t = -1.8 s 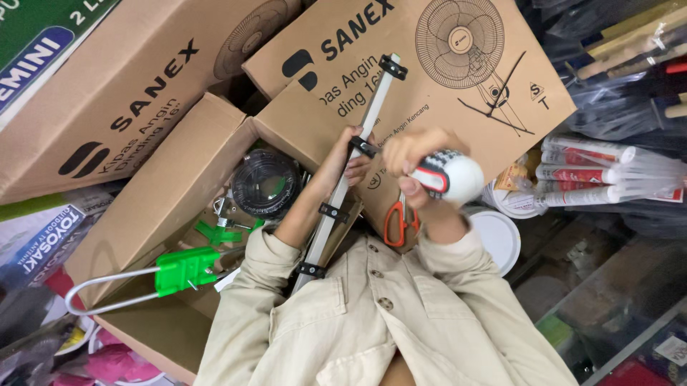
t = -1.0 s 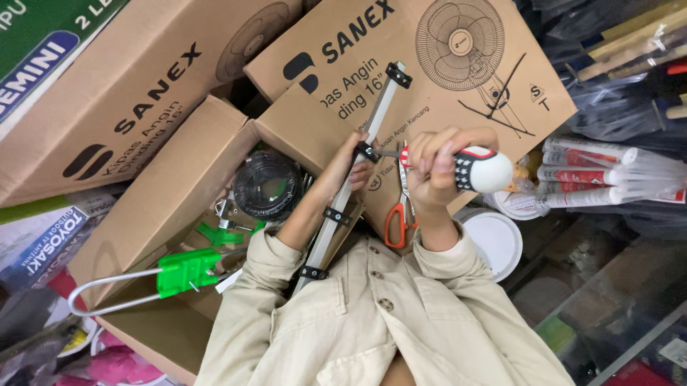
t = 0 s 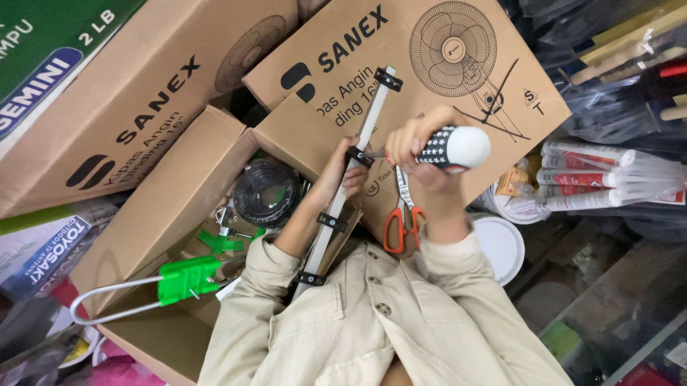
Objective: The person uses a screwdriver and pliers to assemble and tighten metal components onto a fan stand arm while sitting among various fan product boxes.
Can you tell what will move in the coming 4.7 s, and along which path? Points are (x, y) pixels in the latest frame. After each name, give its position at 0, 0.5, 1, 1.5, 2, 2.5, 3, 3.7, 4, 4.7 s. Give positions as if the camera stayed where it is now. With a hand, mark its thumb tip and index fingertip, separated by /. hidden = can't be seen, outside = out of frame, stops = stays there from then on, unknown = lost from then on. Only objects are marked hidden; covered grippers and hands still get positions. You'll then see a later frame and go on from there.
screwdriver with stars-and-stripes handle: (429, 149) (414, 168) (442, 132) (413, 156) (432, 153) (425, 174) (450, 131) (414, 142) (420, 161) (418, 162)
left hand: (354, 138)/(365, 158) (359, 139)/(369, 158) (355, 141)/(368, 159) (359, 135)/(352, 166) (355, 140)/(370, 158) (358, 138)/(369, 156) (360, 140)/(371, 158) (353, 138)/(368, 155) (357, 138)/(371, 156) (355, 141)/(350, 173)
right hand: (418, 169)/(422, 143) (402, 200)/(399, 180) (447, 151)/(430, 125) (389, 174)/(393, 155) (454, 192)/(422, 166) (411, 171)/(427, 158) (493, 161)/(459, 156) (429, 167)/(409, 144) (439, 204)/(417, 190) (442, 203)/(415, 188)

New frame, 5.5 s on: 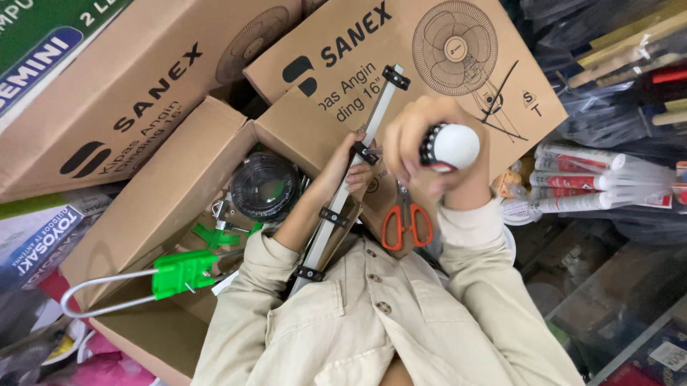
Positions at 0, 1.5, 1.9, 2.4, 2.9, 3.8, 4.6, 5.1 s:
screwdriver with stars-and-stripes handle: (432, 148) (433, 143) (438, 153) (424, 129) (410, 156) (425, 169) (444, 187) (439, 179)
left hand: (359, 133)/(366, 158) (360, 131)/(361, 161) (358, 144)/(361, 168) (361, 137)/(360, 162) (359, 133)/(355, 166) (364, 140)/(370, 153) stops
right hand: (439, 201)/(421, 169) (449, 138)/(443, 134) (473, 174)/(446, 115) (437, 161)/(409, 142) (418, 213)/(390, 185) (422, 203)/(418, 185) (479, 247)/(448, 231) (436, 175)/(444, 165)

